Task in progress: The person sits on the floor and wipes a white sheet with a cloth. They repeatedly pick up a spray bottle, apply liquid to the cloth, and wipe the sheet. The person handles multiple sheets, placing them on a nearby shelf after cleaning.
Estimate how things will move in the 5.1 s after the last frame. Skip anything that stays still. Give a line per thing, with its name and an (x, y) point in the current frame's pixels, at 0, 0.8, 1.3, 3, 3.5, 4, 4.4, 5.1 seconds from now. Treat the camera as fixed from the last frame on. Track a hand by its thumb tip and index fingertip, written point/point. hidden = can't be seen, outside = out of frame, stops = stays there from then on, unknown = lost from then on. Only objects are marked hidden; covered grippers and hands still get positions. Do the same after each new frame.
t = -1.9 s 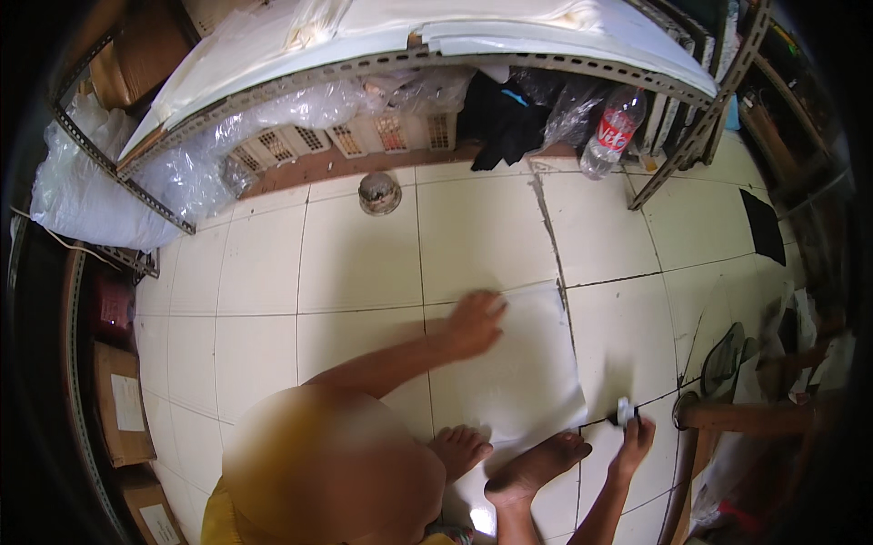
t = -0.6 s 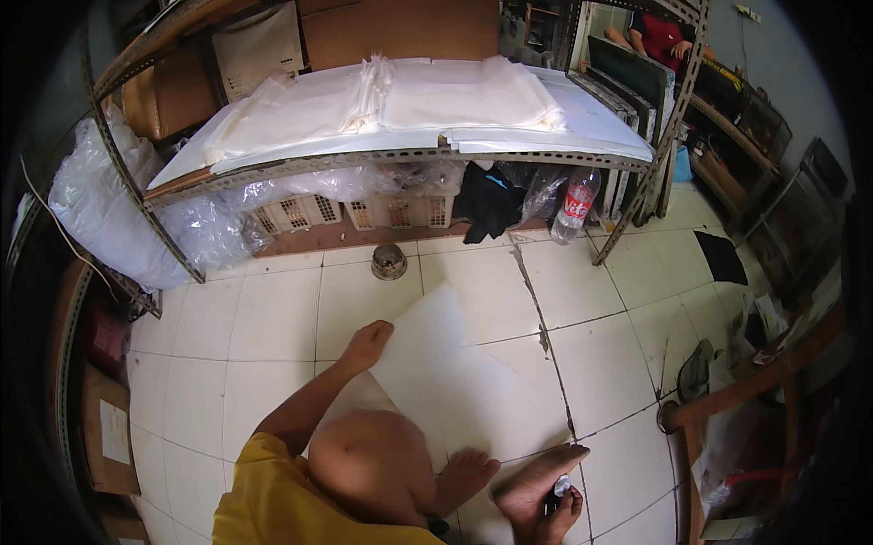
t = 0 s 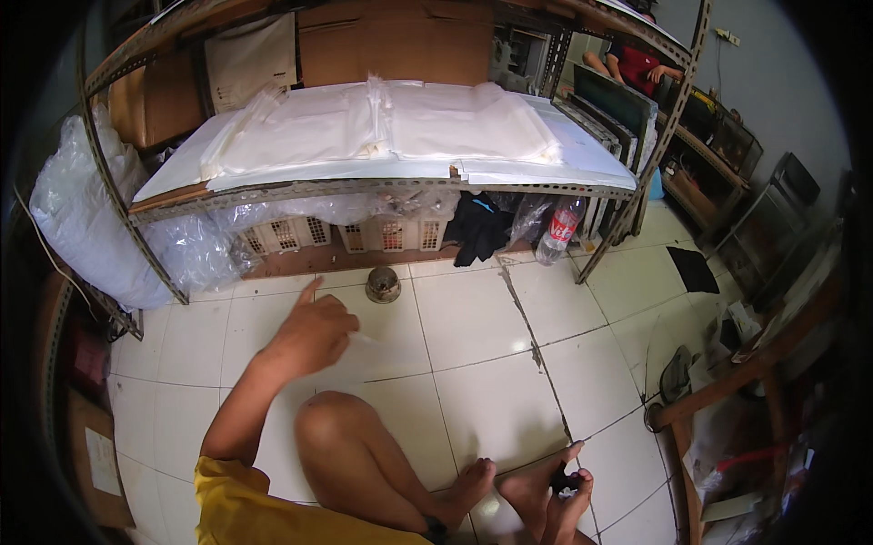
white translucent sheet: (341, 352) (450, 414) (354, 219) (472, 120) stops
small black and white cloth: (565, 484) (504, 387) (407, 114) hidden hidden hidden hidden (581, 460)
left hand: (339, 336)/(350, 331) (393, 361)/(399, 341) (311, 399)/(290, 392) (308, 400)/(288, 388) (349, 392)/(341, 375) (337, 343)/(332, 337) (400, 395)/(391, 381) (471, 489)/(467, 479)
right hand: (580, 476)/(580, 471) (491, 387)/(492, 373) (380, 111)/(374, 113) (520, 54)/(519, 52) (581, 375)/(578, 382) (581, 454)/(572, 461) (590, 450)/(582, 455) (586, 453)/(587, 450)

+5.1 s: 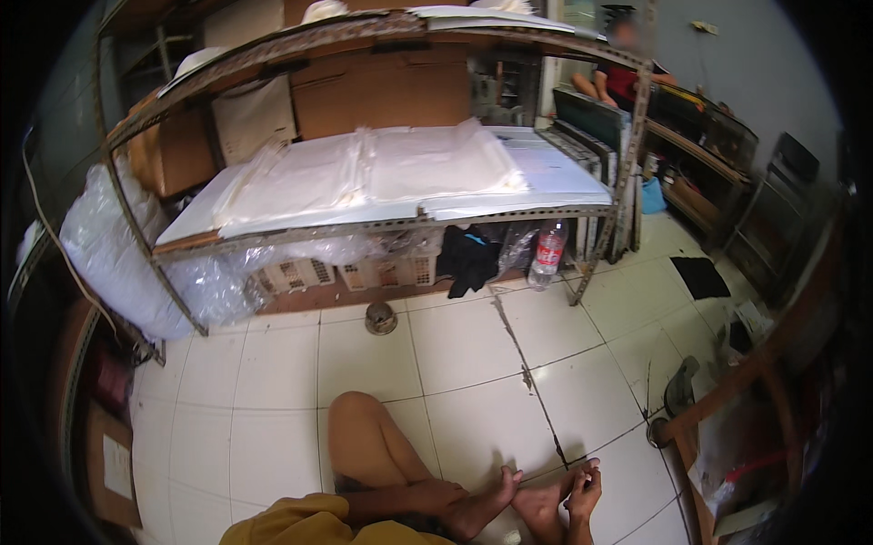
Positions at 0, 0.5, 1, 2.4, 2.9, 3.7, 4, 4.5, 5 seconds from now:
small black and white cloth: (578, 480) (537, 488) (491, 494) (502, 481) (497, 481) (506, 475) (511, 476) (480, 478) (482, 477)
left hand: (463, 508)/(462, 499) (504, 503)/(514, 492) (486, 496)/(490, 490) (491, 477)/(493, 472) (495, 463)/(495, 461) (499, 473)/(510, 451) (491, 475)/(503, 454) (482, 477)/(487, 474) (483, 472)/(489, 464)
right hand: (582, 472)/(584, 470) (498, 491)/(503, 480) (485, 496)/(490, 483) (515, 483)/(519, 478) (500, 484)/(500, 482) (513, 479)/(510, 474) (523, 477)/(520, 475) (491, 481)/(498, 473) (494, 482)/(496, 472)

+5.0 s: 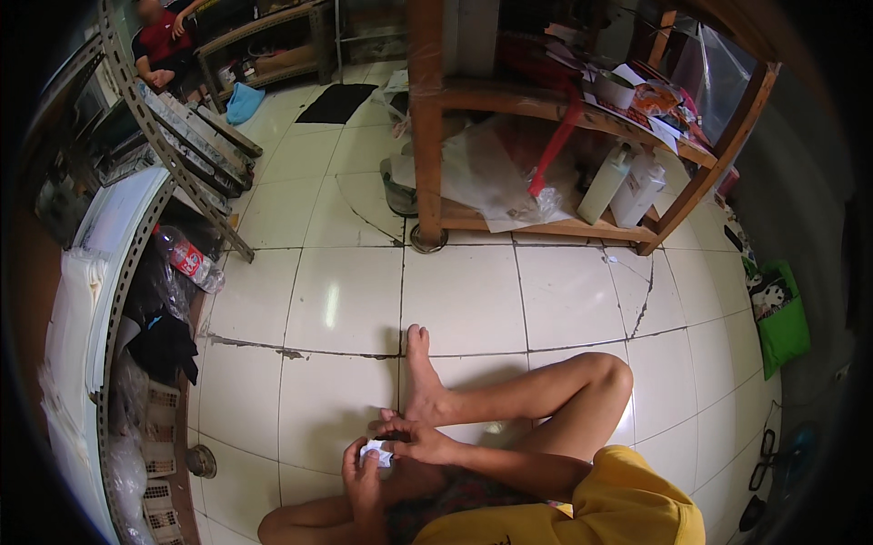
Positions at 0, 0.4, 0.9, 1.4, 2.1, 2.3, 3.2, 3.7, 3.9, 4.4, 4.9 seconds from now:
small black and white cloth: (377, 452) (386, 454) (395, 458) (380, 451) (381, 451) (388, 452) (556, 298) (558, 247) (581, 204) (569, 209) (569, 209)
left hand: (371, 450)/(366, 439) (366, 454)/(367, 446) (378, 449)/(374, 440) (370, 451)/(374, 440) (374, 452)/(377, 443) (377, 449)/(373, 438) (383, 448)/(377, 440) (395, 446)/(380, 438) (400, 450)/(384, 440) (342, 474)/(328, 468) (351, 502)/(329, 497)
right hand: (385, 445)/(377, 436) (390, 447)/(382, 446) (390, 453)/(399, 451) (383, 449)/(382, 441) (386, 455)/(375, 427) (392, 457)/(378, 433) (557, 300)/(556, 288) (563, 243)/(572, 243) (579, 207)/(585, 210) (541, 240)/(543, 240) (593, 435)/(567, 396)

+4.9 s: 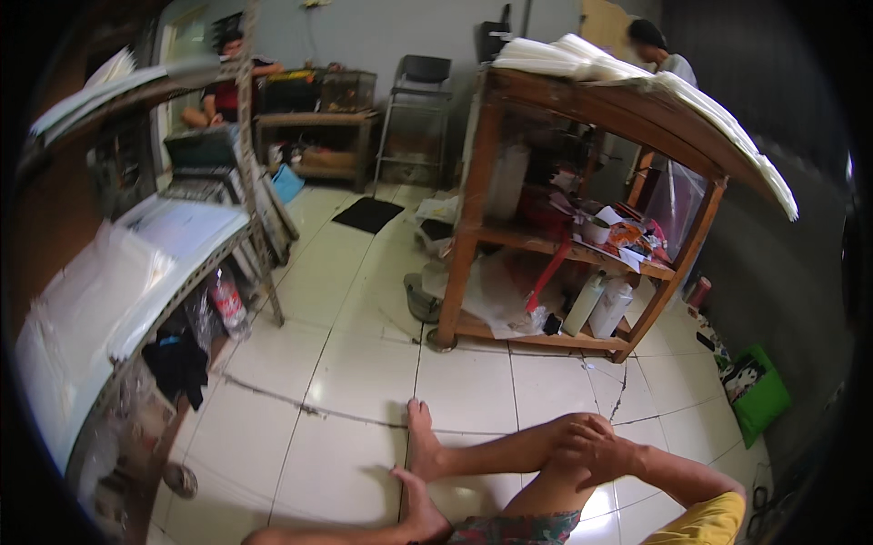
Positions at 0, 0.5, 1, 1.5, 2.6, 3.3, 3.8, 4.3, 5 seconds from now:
left hand: outside/(311, 542) outside outside unknown
right hand: (575, 480)/(553, 448) (413, 421)/(372, 398) (343, 406)/(328, 407) outside unknown

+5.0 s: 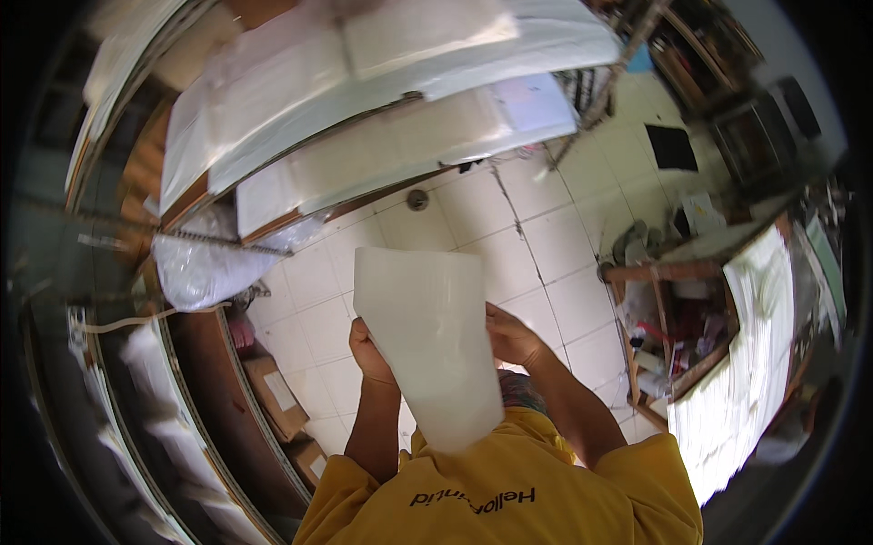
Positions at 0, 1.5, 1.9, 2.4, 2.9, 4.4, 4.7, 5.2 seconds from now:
white translucent sheet: (427, 341) (565, 316) (566, 319) (570, 321) (571, 317) (562, 320) stops
small black and white cloth: hidden (639, 344) (639, 344) (639, 344) (639, 344) (634, 345) (609, 342) (590, 341)
left hand: (372, 324)/(382, 312) (535, 307)/(533, 303) (535, 300)/(535, 291) (541, 303)/(541, 296) (537, 298)/(535, 297) (514, 335)/(506, 334) (570, 329)/(573, 326) (585, 337)/(586, 336)
right hand: (487, 317)/(465, 306) (598, 334)/(607, 332) (581, 364)/(588, 367) (571, 362)/(576, 363) (579, 354)/(585, 352) (631, 345)/(641, 347) (610, 348)/(609, 343) (589, 342)/(588, 342)

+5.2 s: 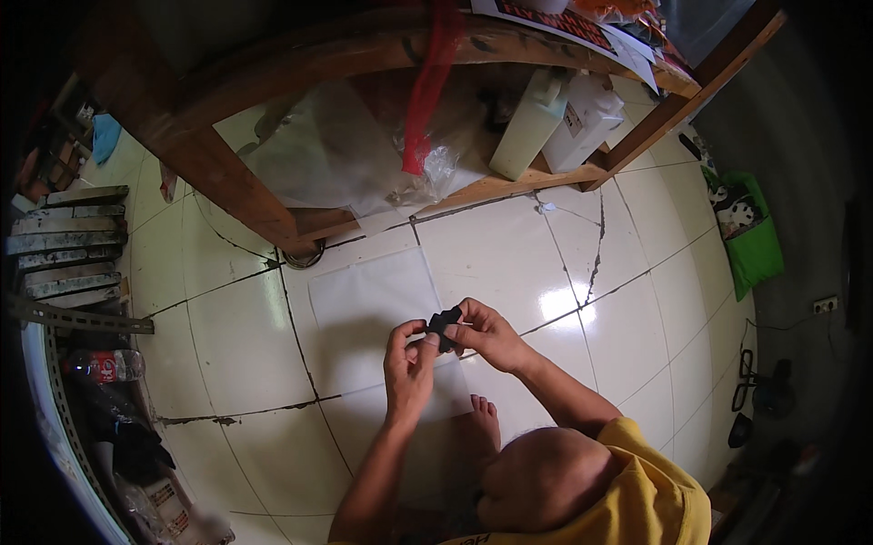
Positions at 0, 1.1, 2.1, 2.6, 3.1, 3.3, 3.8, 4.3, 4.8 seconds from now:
small black and white cloth: (443, 328) (524, 301) (487, 287) (453, 310) (434, 324) (430, 326) (427, 333) (418, 349) (412, 346)
translucent bottle of bluish liquid: (528, 125) (530, 121) (388, 326) (358, 359) (356, 362) (354, 361) (353, 355) (334, 347) (334, 341)
left hand: (432, 336)/(432, 328) (538, 150)/(499, 109) (389, 348)/(356, 288) (370, 385)/(332, 322) (369, 387)/(337, 325) (365, 384)/(333, 323) (367, 380)/(343, 317) (367, 367)/(355, 312) (369, 360)/(355, 309)
right hand: (447, 328)/(447, 323) (524, 300)/(522, 302) (491, 290)/(476, 278) (465, 308)/(457, 285) (439, 330)/(427, 314) (445, 318)/(428, 317) (441, 320)/(423, 322) (423, 328)/(408, 332) (421, 325)/(410, 333)

